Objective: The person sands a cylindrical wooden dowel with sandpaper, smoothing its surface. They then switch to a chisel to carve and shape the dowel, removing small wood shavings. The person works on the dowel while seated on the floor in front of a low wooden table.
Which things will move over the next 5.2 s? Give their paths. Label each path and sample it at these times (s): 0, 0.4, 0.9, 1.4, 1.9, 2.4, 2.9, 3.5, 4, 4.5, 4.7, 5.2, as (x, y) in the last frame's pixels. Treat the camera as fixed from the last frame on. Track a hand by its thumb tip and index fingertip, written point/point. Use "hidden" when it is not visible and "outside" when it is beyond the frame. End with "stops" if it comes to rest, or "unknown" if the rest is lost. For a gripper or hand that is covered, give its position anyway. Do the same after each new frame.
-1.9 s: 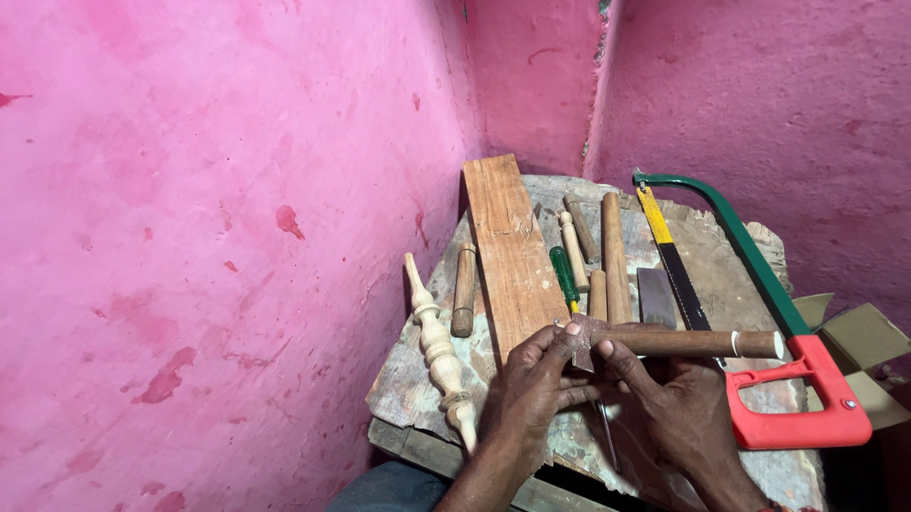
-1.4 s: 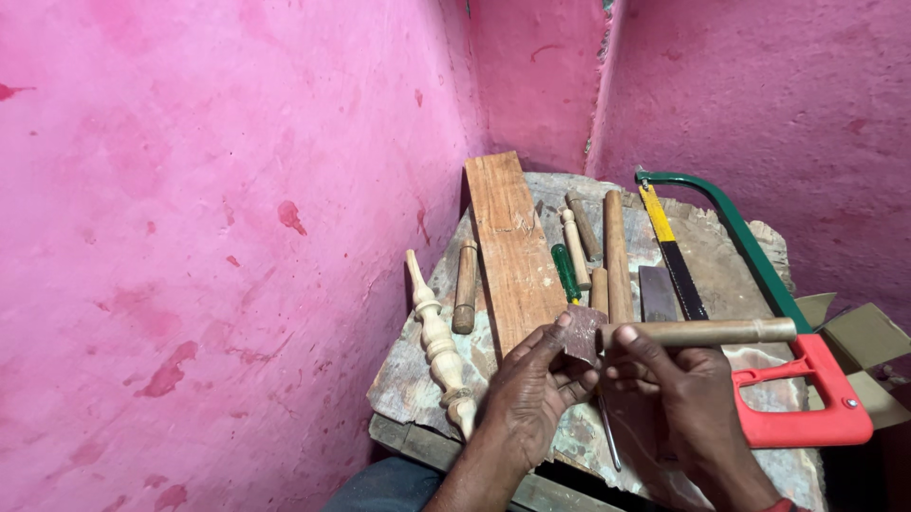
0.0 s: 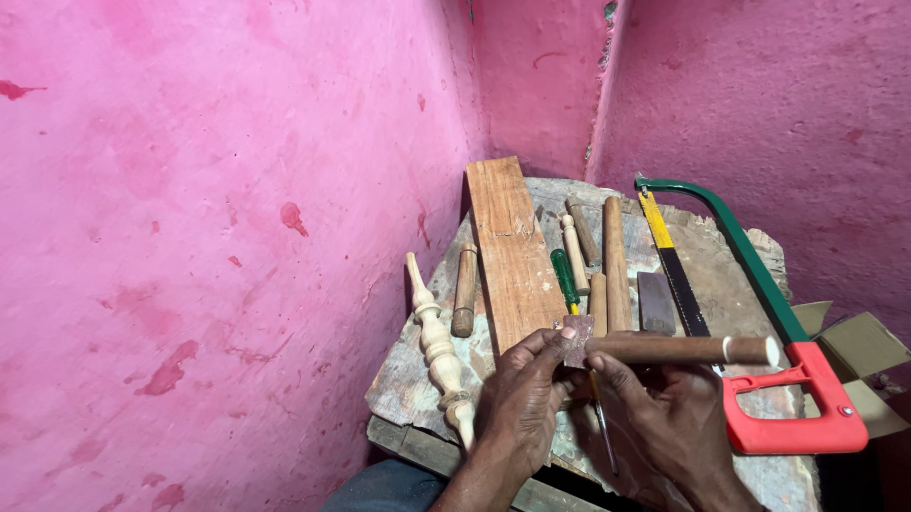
brown wooden dowel with a pale ring: (682, 350) (690, 328) (682, 331) (679, 340) (673, 345) (679, 352) (685, 353) (677, 352) (680, 356) (688, 350) (687, 338) (683, 341)
left hand: (566, 332)/(573, 339) (579, 346)/(591, 350) (573, 342)/(583, 349) (559, 341)/(572, 350) (565, 340)/(574, 353) (566, 345)/(574, 356) (569, 345)/(576, 358) (563, 347)/(573, 358) (569, 345)/(580, 357) (570, 338)/(581, 352) (576, 339)/(586, 351) (566, 339)/(577, 354)
right hand: (603, 369)/(609, 351) (616, 351)/(619, 352) (603, 355)/(609, 358) (598, 367)/(601, 353) (597, 371)/(605, 361) (600, 374)/(605, 357) (603, 370)/(608, 363) (597, 373)/(600, 358) (595, 370)/(605, 361) (604, 365)/(614, 354) stops

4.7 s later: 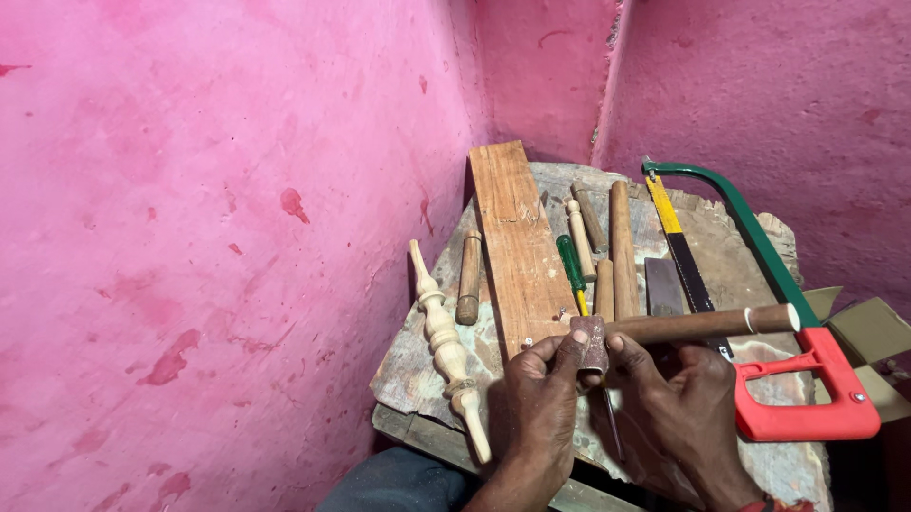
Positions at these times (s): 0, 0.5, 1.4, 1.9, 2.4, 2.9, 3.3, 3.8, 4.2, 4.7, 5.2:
brown wooden dowel with a pale ring: (700, 326) (696, 329) (694, 332) (696, 327) (697, 320) (698, 317) (699, 341) (694, 322) (693, 330) (681, 339) (688, 328)
left hand: (586, 328)/(596, 340) (575, 328)/(586, 343) (573, 330)/(583, 342) (579, 329)/(589, 345) (584, 328)/(595, 347) (579, 331)/(589, 349) (571, 320)/(583, 341) (577, 325)/(590, 342) (571, 329)/(574, 345) (571, 321)/(582, 344) (569, 324)/(582, 342)
right hand: (620, 349)/(624, 353) (614, 354)/(619, 352) (610, 356)/(612, 350) (611, 348)/(618, 347) (614, 345)/(618, 344) (615, 342)/(623, 344) (610, 362)/(617, 355) (604, 342)/(617, 348) (606, 360)/(612, 349) (597, 362)/(607, 348) (601, 354)/(614, 346)

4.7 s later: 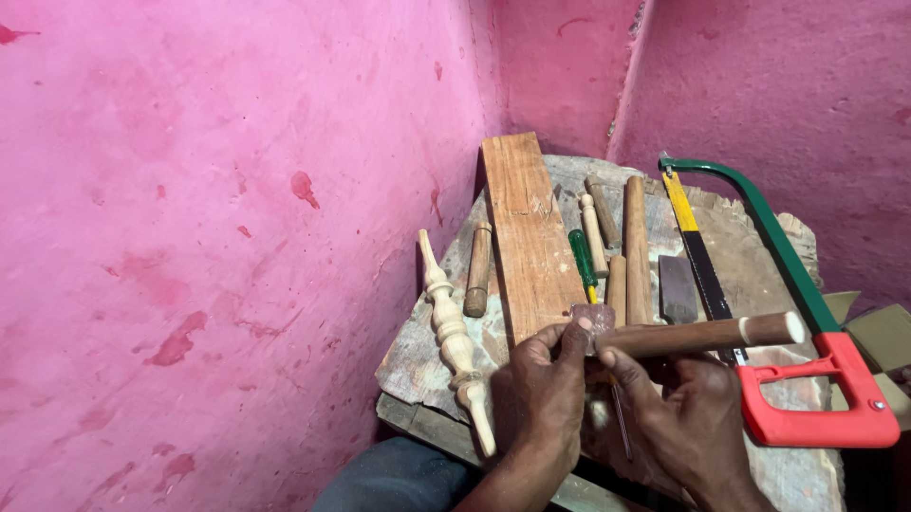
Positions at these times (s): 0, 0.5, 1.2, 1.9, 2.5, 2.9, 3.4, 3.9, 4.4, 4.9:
brown wooden dowel with a pale ring: (699, 337) (706, 325) (705, 313) (705, 330) (708, 312) (699, 338) (702, 336) (708, 329) (711, 324) (714, 321)
small reddish-brown sandpaper piece: (594, 327) (593, 329) (591, 333) (586, 334) (594, 340) (587, 331) (589, 330) (594, 337) (596, 339) (599, 345)
right hand: (611, 358)/(620, 344) (614, 350)/(627, 342) (622, 348)/(633, 351) (617, 351)/(626, 340) (621, 340)/(636, 345) (611, 360)/(623, 352) (612, 355)/(624, 349) (618, 353)/(632, 351) (621, 346)/(627, 342) (626, 336)/(627, 343)

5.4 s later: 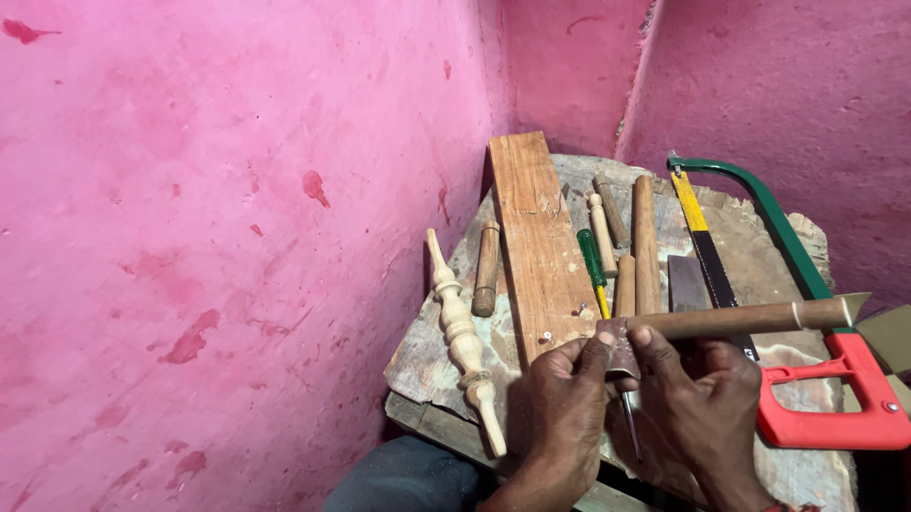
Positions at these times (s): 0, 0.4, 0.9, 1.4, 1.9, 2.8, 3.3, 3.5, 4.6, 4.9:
brown wooden dowel with a pale ring: (737, 320) (726, 344) (732, 339) (736, 335) (727, 319) (711, 345) (727, 332) (726, 320) (735, 327) (732, 338)
small reddish-brown sandpaper piece: (618, 347) (609, 336) (610, 341) (611, 341) (612, 347) (594, 334) (605, 339) (606, 343) (616, 348) (607, 341)
left hand: (607, 334)/(624, 348) (600, 330)/(615, 347) (603, 329)/(618, 348) (606, 326)/(616, 348) (608, 331)/(620, 357) (588, 319)/(599, 343) (598, 326)/(611, 347) (604, 328)/(618, 356) (609, 339)/(623, 359) (600, 329)/(614, 345)
right hand: (643, 335)/(641, 342) (633, 359)/(635, 346) (638, 356)/(644, 353) (642, 353)/(648, 348) (640, 344)/(646, 344) (627, 366)/(637, 357) (633, 354)/(647, 346) (634, 345)/(650, 347) (644, 340)/(642, 343) (639, 354)/(647, 352)

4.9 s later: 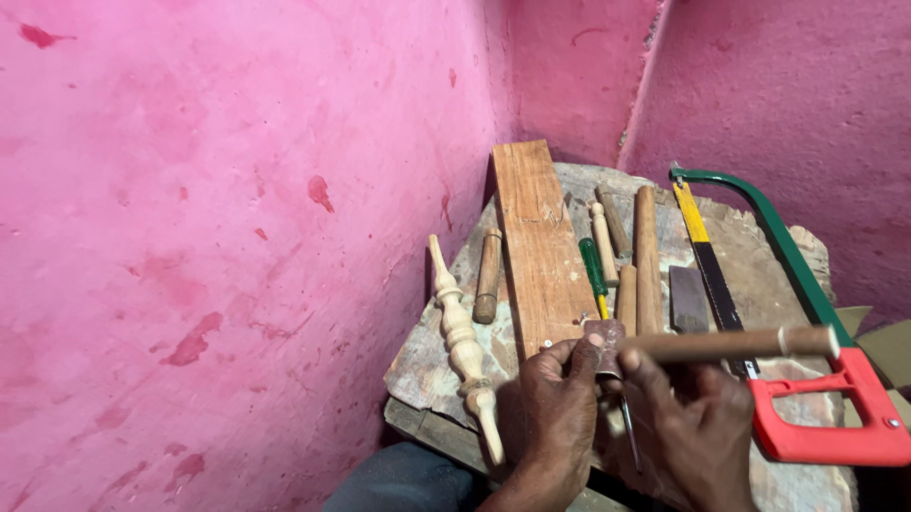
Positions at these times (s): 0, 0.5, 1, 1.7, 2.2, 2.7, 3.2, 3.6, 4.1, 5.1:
brown wooden dowel with a pale ring: (729, 346) (727, 339) (724, 333) (720, 325) (723, 322) (733, 324) (734, 325) (745, 303) (725, 320) (611, 337)
small reddish-brown sandpaper piece: (605, 347) (604, 348) (605, 350) (606, 354) (609, 351) (617, 355) (612, 351) (621, 347) (619, 335) (640, 353)
left hand: (598, 335)/(611, 351) (596, 334)/(611, 355) (598, 337)/(610, 360) (602, 338)/(618, 364) (607, 336)/(619, 364) (610, 344)/(625, 367) (604, 337)/(620, 366) (611, 336)/(627, 350) (606, 312)/(618, 328) (620, 312)/(626, 327)
right hand: (636, 361)/(644, 359) (637, 355)/(644, 352) (637, 352)/(649, 358) (638, 352)/(648, 353) (636, 349)/(645, 353) (644, 343)/(644, 348) (641, 343)/(645, 344) (673, 320)/(660, 326) (766, 316)/(697, 299) (672, 335)/(665, 344)

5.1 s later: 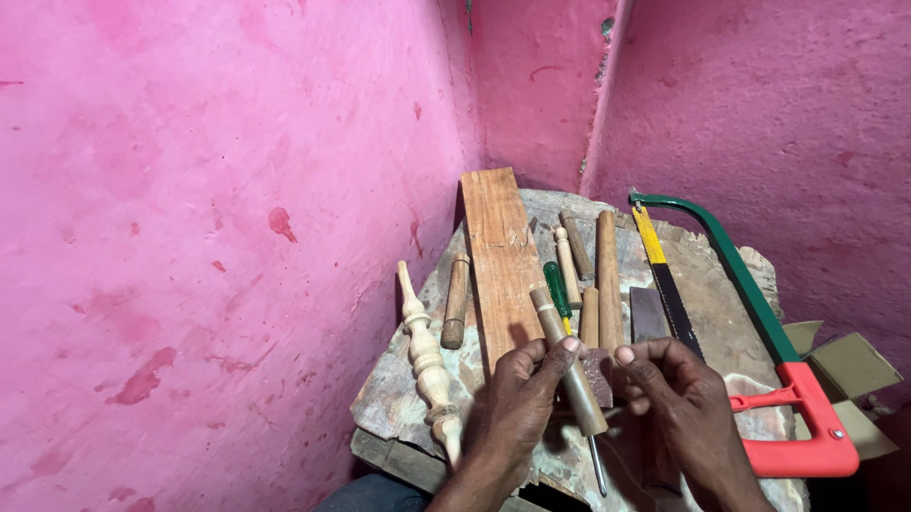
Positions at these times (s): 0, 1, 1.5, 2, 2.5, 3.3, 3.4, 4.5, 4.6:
brown wooden dowel with a pale ring: (568, 361) (524, 333) (546, 335) (546, 342) (568, 335) (571, 351) (573, 349) (594, 371) (576, 347)
small reddish-brown sandpaper piece: (598, 375) (664, 363) (638, 373) (627, 373) (629, 367) (632, 356) (636, 351) (612, 348) (604, 361)
left hand: (574, 337)/(583, 351) (528, 321)/(524, 317) (568, 346)/(548, 325) (566, 353)/(556, 332) (552, 330)/(570, 384) (592, 367)/(579, 328) (591, 365)/(573, 329) (600, 386)/(593, 351) (589, 356)/(583, 327)
right hand: (626, 357)/(621, 366) (666, 354)/(653, 352) (621, 367)/(618, 335) (608, 375)/(601, 345) (630, 359)/(621, 350) (626, 359)/(633, 304) (634, 354)/(641, 306) (615, 375)/(606, 336) (608, 379)/(596, 344)

